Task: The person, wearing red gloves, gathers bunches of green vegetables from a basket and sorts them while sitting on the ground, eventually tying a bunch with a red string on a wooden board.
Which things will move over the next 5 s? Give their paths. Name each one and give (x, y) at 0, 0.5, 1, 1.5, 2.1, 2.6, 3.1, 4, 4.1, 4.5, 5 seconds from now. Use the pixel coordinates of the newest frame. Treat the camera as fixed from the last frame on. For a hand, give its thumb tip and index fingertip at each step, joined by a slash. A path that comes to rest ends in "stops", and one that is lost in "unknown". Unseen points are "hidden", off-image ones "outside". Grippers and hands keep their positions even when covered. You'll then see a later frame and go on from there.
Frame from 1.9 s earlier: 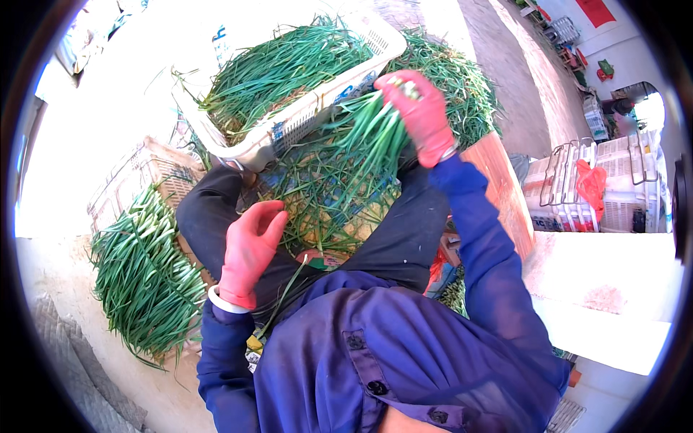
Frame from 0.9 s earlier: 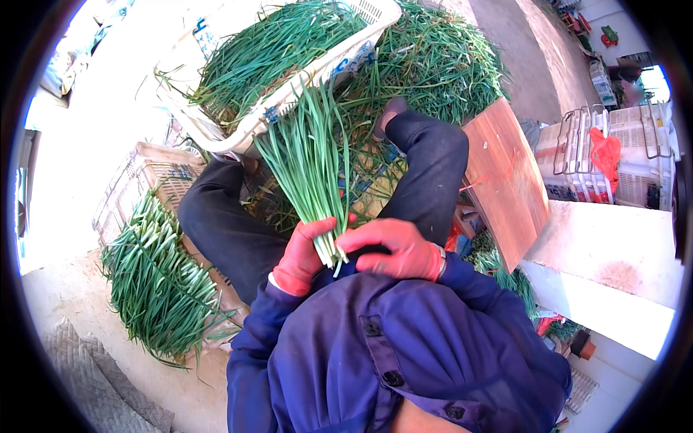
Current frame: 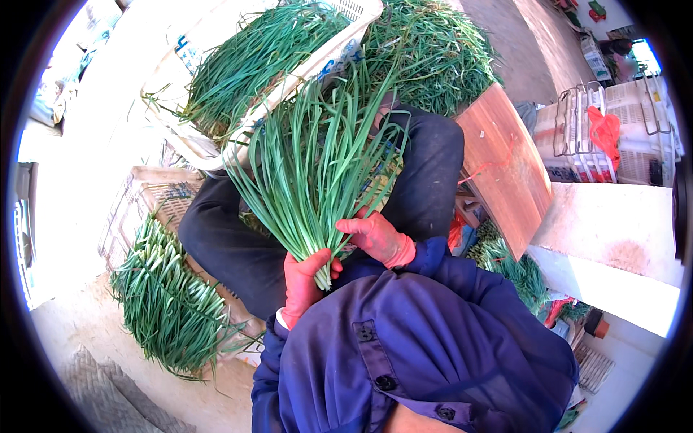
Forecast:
bunch of green garlic stalks: (309, 189) (293, 195) (246, 259) (206, 191) (364, 220) (347, 217) (343, 217) (338, 217) (320, 221) (274, 244) (267, 252)
left hand: (326, 251)/(327, 241) (309, 259)/(307, 250) (265, 326)/(261, 311) (229, 265)/(221, 243) (275, 219)/(296, 196) (273, 227)/(305, 207) (281, 234)/(318, 213) (271, 243)/(305, 220) (255, 252)/(286, 228) (229, 293)/(242, 266) (237, 303)/(245, 274)
right hand: (343, 223)/(329, 215) (332, 205)/(317, 202) (311, 183)/(301, 155) (312, 196)/(311, 201) (513, 148)/(487, 142) (365, 210)/(370, 199) (376, 198)/(382, 190) (367, 206)/(371, 201) (341, 210)/(346, 205) (287, 192)/(286, 189) (274, 245)/(274, 232)

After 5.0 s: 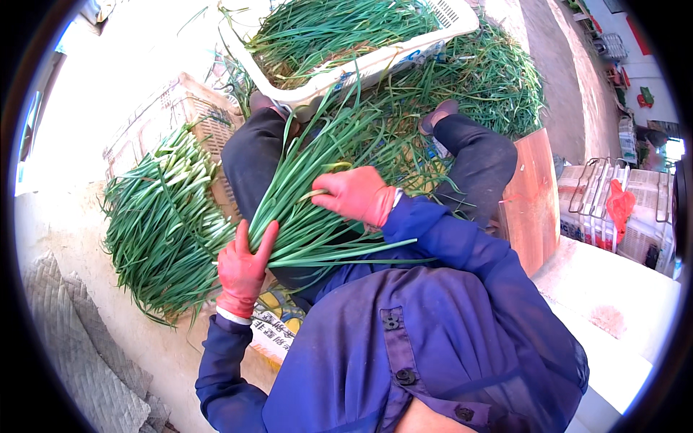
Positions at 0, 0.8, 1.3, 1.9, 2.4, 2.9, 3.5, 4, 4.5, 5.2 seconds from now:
bunch of green garlic stalks: (303, 206) (320, 188) (318, 180) (328, 187) (302, 194) (289, 205) (283, 211) (306, 195) (331, 207) (325, 104)
left hand: (249, 251)/(273, 222) (261, 238)/(263, 205) (262, 234)/(260, 203) (269, 247)/(254, 213) (238, 258)/(222, 230) (215, 267)/(210, 236) (231, 276)/(223, 242) (237, 259)/(251, 221) (255, 201)/(276, 163) (292, 89)/(314, 60)
right hand: (317, 200)/(319, 188) (317, 273)/(318, 279) (293, 237)/(304, 224) (283, 291)/(290, 285) (437, 134)/(444, 116) (404, 172)/(405, 166) (311, 196)/(314, 200) (425, 136)/(413, 135) (303, 209)/(279, 194) (344, 27)/(310, 19)

